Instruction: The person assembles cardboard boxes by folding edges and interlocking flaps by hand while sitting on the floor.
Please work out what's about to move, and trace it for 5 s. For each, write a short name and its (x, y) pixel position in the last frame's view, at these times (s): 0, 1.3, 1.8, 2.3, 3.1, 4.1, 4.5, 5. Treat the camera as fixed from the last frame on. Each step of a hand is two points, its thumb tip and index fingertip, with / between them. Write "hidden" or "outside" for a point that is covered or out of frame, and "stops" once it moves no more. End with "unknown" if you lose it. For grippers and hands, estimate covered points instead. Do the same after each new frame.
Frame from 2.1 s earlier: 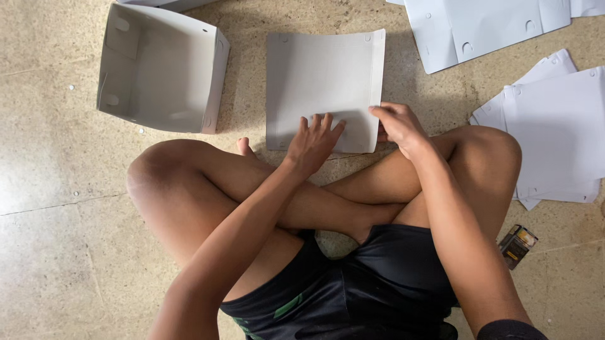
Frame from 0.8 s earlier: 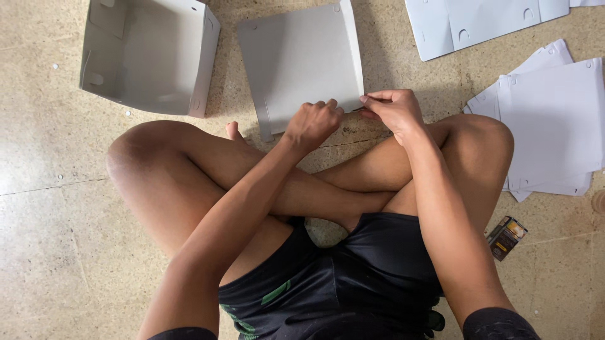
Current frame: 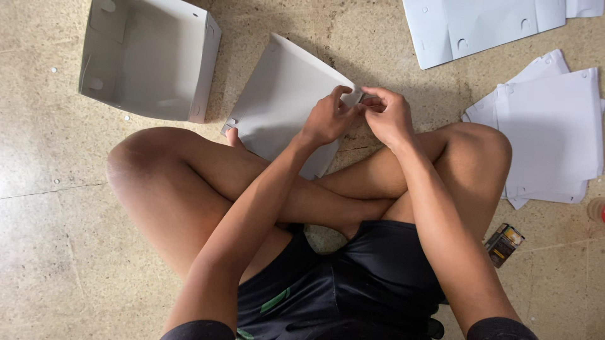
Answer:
shallow white cardboard box lid: (288, 104) (297, 102) (300, 99) (301, 101) (329, 88) (320, 61) stops
left hand: (360, 106)/(351, 95) (358, 91)/(363, 89) (364, 84)/(368, 89) (361, 87)/(367, 87) (330, 140)/(339, 106) (338, 134)/(339, 128) (339, 128)/(345, 129) (340, 120)/(336, 122)
right hand: (359, 108)/(362, 89) (369, 96)/(371, 86) (371, 88)/(373, 75) (367, 89)/(373, 76) (395, 95)/(397, 91) (356, 117)/(357, 118) (349, 119)/(353, 120) (350, 115)/(355, 113)

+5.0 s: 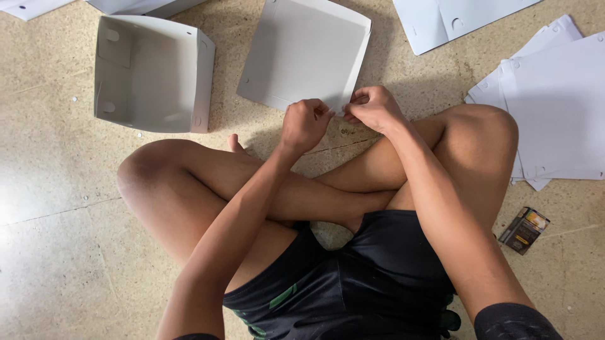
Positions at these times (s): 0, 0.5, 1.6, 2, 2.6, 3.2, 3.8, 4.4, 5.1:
shallow white cardboard box lid: (304, 56) (275, 75) (279, 72) (278, 71) (282, 83) (316, 70) (306, 60) (291, 89) (284, 108)
left hand: (330, 114)/(327, 116) (331, 105)/(330, 108) (329, 103)/(333, 96) (333, 102)/(337, 96) (327, 118)/(324, 98) (290, 154)/(294, 92) (330, 123)/(324, 101) (344, 111)/(341, 110) (344, 103)/(347, 100)
right hand: (341, 107)/(346, 105) (342, 107)/(336, 101) (340, 102)/(342, 88) (337, 101)/(337, 95) (335, 111)/(342, 110) (373, 78)/(385, 82) (353, 97)/(352, 101) (349, 95)/(356, 90) (351, 95)/(347, 98)

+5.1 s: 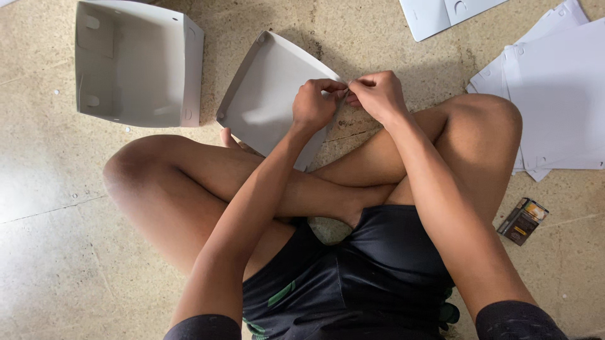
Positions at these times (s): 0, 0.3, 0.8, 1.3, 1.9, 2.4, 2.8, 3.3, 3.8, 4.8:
shallow white cardboard box lid: (279, 98) (280, 99) (280, 93) (280, 94) (279, 93) (286, 94) (288, 93) (287, 96) (284, 98) (297, 52)
left hand: (341, 93)/(345, 90) (338, 91)/(343, 88) (342, 81)/(345, 81) (339, 80)/(343, 78) (338, 76)/(342, 75) (343, 76)/(345, 75) (341, 78)/(348, 69) (342, 82)/(343, 77) (342, 90)/(344, 87) (328, 120)/(321, 121)
right hand: (349, 84)/(345, 87) (345, 94)/(348, 87) (349, 78)/(354, 65) (345, 81)/(352, 64) (341, 80)/(350, 73) (346, 77)/(350, 71) (345, 72)/(353, 77) (354, 76)/(354, 74) (350, 83)/(353, 87) (335, 108)/(340, 108)

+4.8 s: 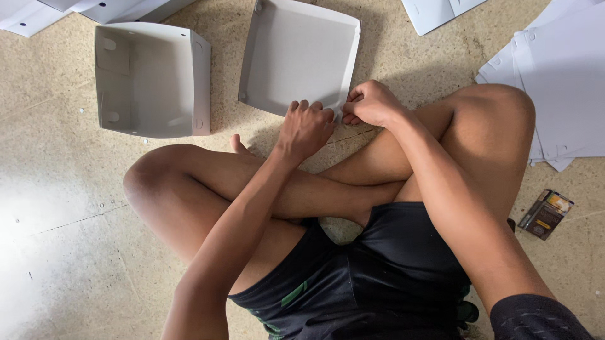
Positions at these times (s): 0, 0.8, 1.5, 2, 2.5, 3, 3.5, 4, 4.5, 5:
shallow white cardboard box lid: (300, 59) (289, 57) (284, 62) (282, 63) (276, 78) (277, 86) (311, 74) (314, 46) (323, 37) outside
deep white cardboard box base: (152, 81) (152, 81) (152, 81) (152, 81) (152, 81) (152, 81) (152, 81) (152, 81) (158, 81) (258, 64)
left hand: (333, 122)/(327, 124) (339, 101)/(338, 90) (333, 90)/(335, 82) (333, 94)/(335, 91) (328, 95)/(333, 98) (322, 109)/(328, 89) (292, 92)/(251, 77) (302, 103)/(282, 99) (216, 97)/(214, 93) (274, 116)/(286, 116)
right hand: (340, 110)/(346, 110) (340, 96)/(345, 84) (334, 91)/(340, 76) (337, 91)/(338, 86) (331, 94)/(340, 88) (337, 103)/(338, 102) (373, 90)/(381, 89) (356, 82)/(371, 65) (377, 73)/(383, 68) (437, 24)/(439, 14)

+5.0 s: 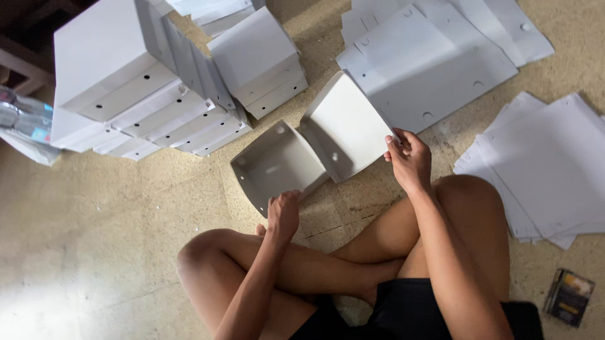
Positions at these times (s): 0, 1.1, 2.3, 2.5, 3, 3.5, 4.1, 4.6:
shallow white cardboard box lid: (347, 126) (326, 124) (292, 156) (297, 157) (310, 151) (309, 151) (308, 151) (298, 152)
deep white cardboard box base: (279, 168) (277, 169) (291, 188) (296, 187) (313, 181) (311, 181) (311, 181) (300, 183)
left hand: (290, 204)/(300, 203) (304, 208)/(285, 195) (300, 201)/(244, 173) (294, 199)/(252, 165) (298, 197)/(280, 171) (296, 199)/(278, 172) (303, 200)/(277, 169) (276, 181)/(263, 172)
right hand: (389, 138)/(393, 131) (369, 151)/(373, 136) (331, 188)/(332, 169) (342, 187)/(331, 165) (352, 184)/(339, 158) (351, 185)/(343, 156) (347, 182)/(350, 150) (337, 176)/(345, 179)

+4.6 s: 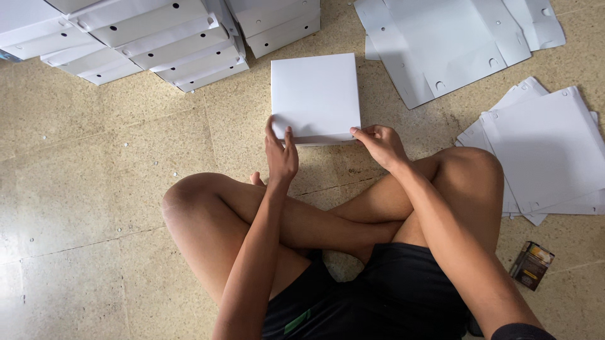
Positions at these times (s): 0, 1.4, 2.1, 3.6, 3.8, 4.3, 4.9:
shallow white cardboard box lid: (315, 97) (318, 96) (330, 137) (307, 104) (307, 105) (305, 104) (316, 102)
deep white cardboard box base: (317, 130) (322, 129) (329, 167) (318, 128) (317, 128) (316, 127) (324, 129)
left hand: (287, 126)/(270, 114) (293, 134)/(275, 126) (303, 109)/(281, 96) (297, 113)/(269, 99) (297, 114)/(268, 100) (297, 113)/(269, 99) (296, 113)/(269, 106)
right hand: (353, 130)/(358, 135) (360, 123)/(367, 126) (368, 96)/(374, 91) (348, 130)/(353, 139) (349, 132)/(353, 144) (348, 125)/(356, 130) (357, 121)/(368, 110)

